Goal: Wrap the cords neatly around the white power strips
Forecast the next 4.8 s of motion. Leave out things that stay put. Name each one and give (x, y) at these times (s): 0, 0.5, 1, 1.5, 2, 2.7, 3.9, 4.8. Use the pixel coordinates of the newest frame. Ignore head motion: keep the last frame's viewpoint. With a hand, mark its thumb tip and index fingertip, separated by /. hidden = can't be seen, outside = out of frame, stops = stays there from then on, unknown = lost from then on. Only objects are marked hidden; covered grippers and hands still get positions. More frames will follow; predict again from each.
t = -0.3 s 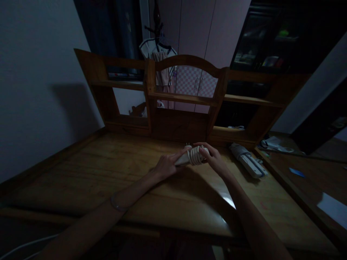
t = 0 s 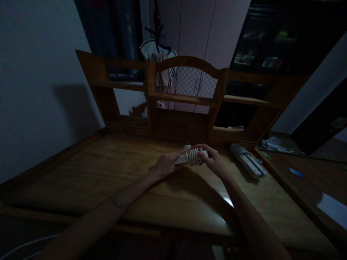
left hand: (184, 165)/(187, 148) (185, 164)/(187, 145) (185, 166)/(188, 148) (191, 172)/(192, 160) (190, 175)/(191, 164) (187, 169)/(189, 163) (188, 167)/(188, 159) (188, 161)/(187, 162)
right hand: (199, 152)/(194, 149) (194, 155)/(200, 143) (196, 154)/(200, 147) (200, 149)/(202, 137) (197, 152)/(197, 145) (192, 160)/(197, 139) (191, 156)/(199, 138) (192, 151)/(195, 144)

